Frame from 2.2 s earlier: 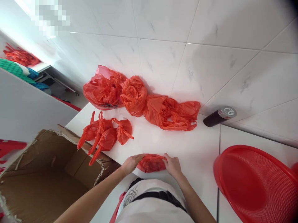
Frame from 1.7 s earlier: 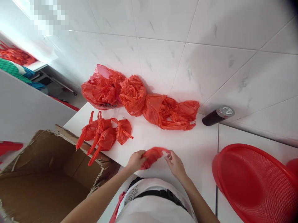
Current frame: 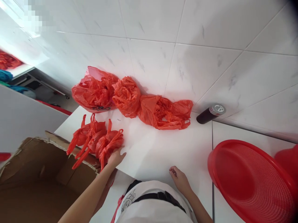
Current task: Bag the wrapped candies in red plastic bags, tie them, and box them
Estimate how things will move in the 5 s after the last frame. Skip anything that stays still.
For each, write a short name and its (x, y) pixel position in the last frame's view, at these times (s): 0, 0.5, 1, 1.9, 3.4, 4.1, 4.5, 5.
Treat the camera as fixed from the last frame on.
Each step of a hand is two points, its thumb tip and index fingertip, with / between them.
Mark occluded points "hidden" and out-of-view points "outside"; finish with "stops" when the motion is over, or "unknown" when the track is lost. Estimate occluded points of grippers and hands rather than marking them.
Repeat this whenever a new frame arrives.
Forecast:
red plastic bag: (172, 125) (172, 125) (172, 124) (184, 160) (167, 158) (176, 171) (178, 177) (181, 173)
red plastic colander: (288, 161) (288, 161) (288, 161) (288, 161) (288, 161) outside (258, 177) (250, 173)
handful of wrapped candies: hidden outside outside outside outside outside outside (220, 156)
left hand: (125, 154)/(124, 148) (149, 155)/(149, 152) (172, 146)/(174, 144) (164, 154)/(163, 156) (140, 149)/(148, 147) (149, 169)/(163, 159) (151, 171)/(165, 162) (153, 167)/(167, 158)
right hand: (171, 171)/(170, 173) (175, 164)/(172, 166) (180, 130)/(178, 128) (203, 169)/(204, 168) (197, 171)/(189, 159) (243, 192)/(258, 191) (224, 157)/(232, 153) (216, 147)/(224, 145)

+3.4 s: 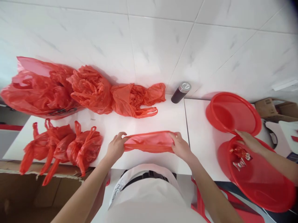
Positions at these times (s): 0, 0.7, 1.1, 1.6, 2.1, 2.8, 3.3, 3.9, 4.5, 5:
red plastic bag: (149, 142) (158, 150) (160, 154) (162, 150) (163, 148) (165, 143) (166, 146) (165, 148) (168, 146) (159, 149)
red plastic colander: (258, 172) (240, 164) (213, 134) stops
handful of wrapped candies: (241, 157) (241, 157) (241, 157) (194, 124) (193, 133) (179, 146) (156, 143) stops
left hand: (120, 143)/(129, 138) (132, 157)/(144, 145) (134, 159)/(146, 146) (136, 154)/(148, 142) (139, 151)/(149, 139) (149, 147)/(152, 132) (145, 146)/(150, 129) (148, 148)/(142, 140) (150, 141)/(151, 145) (143, 154)/(142, 145)
right hand: (174, 144)/(167, 136) (207, 148)/(216, 143) (193, 126)/(199, 121) (188, 121)/(193, 117) (191, 134)/(188, 128) (183, 131)/(177, 133) (198, 118)/(201, 114) (189, 122)/(191, 119) (188, 127)/(187, 125) (182, 152)/(180, 140)

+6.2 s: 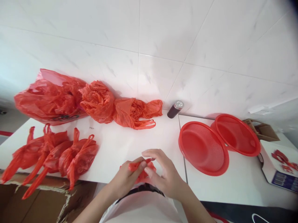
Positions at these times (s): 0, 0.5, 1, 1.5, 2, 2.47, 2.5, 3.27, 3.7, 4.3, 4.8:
red plastic bag: (141, 170) (142, 169) (141, 172) (129, 164) (131, 163) (131, 164) (131, 165) (133, 163) (111, 162) (96, 160) (96, 160)
left hand: (146, 166)/(148, 175) (143, 174)/(146, 181) (137, 165)/(143, 160) (114, 169)/(117, 175) (124, 175)/(127, 166) (118, 167)/(125, 163) (118, 167)/(124, 163) (125, 166)/(128, 157) (103, 163)/(104, 158) (126, 161)/(129, 160) (129, 155)/(130, 155)
right hand: (147, 170)/(141, 161) (145, 165)/(138, 163) (145, 160)/(144, 166) (157, 148)/(160, 154) (135, 169)/(136, 161) (142, 158)/(141, 159) (142, 158)/(141, 158) (139, 158)/(137, 158) (149, 152)/(149, 152) (157, 144)/(156, 145) (157, 115)/(157, 114)

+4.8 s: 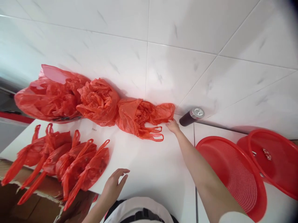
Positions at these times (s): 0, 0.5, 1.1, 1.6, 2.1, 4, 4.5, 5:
red plastic bag: (164, 113) (177, 141) outside (169, 209) (145, 207) (162, 218) (167, 218) (166, 207)
left hand: (127, 175)/(130, 173) (142, 171)/(138, 156) (137, 215)/(139, 211) (133, 188)/(136, 189) (129, 187)/(134, 187) (144, 211)/(135, 221) (149, 214)/(139, 222) (146, 195)/(140, 201)
right hand: (167, 123)/(167, 121) (196, 144)/(197, 138) (205, 193)/(203, 183) (207, 182)/(205, 175) (161, 208)/(158, 200) unknown

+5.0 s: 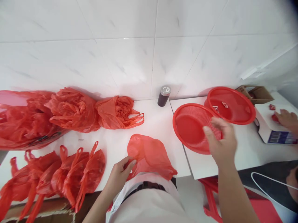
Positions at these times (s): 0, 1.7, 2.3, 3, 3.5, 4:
red plastic bag: (149, 157) (125, 159) (144, 158) (151, 160) (153, 160) (145, 161)
red plastic colander: (230, 106) (165, 159) (190, 140) (197, 140) stops
handful of wrapped candies: (223, 106) (223, 106) (223, 106) (203, 130) (192, 143) (160, 162)
left hand: (136, 160)/(134, 168) (128, 153)/(126, 156) (128, 157)/(128, 166) (127, 153)/(131, 159) (129, 150)/(132, 156) (130, 152)/(135, 152)

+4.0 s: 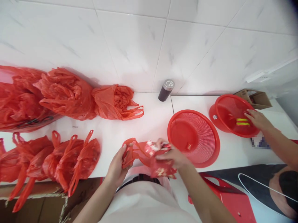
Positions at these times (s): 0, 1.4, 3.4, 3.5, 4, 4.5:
red plastic bag: (142, 155) (133, 143) (117, 169) (123, 172) (122, 161) (127, 174)
handful of wrapped candies: (159, 157) (128, 144) hidden hidden hidden hidden
small red wrapped candy: (189, 146) (178, 141) hidden hidden hidden hidden
left hand: (128, 145)/(132, 145) (118, 154)/(117, 148) (130, 167)/(132, 175) (125, 162)/(127, 174) (119, 163)/(126, 170) (118, 172)/(125, 177)
right hand: (159, 157)/(161, 149) (180, 136)/(178, 135) (125, 177)/(116, 170) (132, 168)/(125, 165) (132, 173)/(128, 176) (129, 162)/(121, 157)

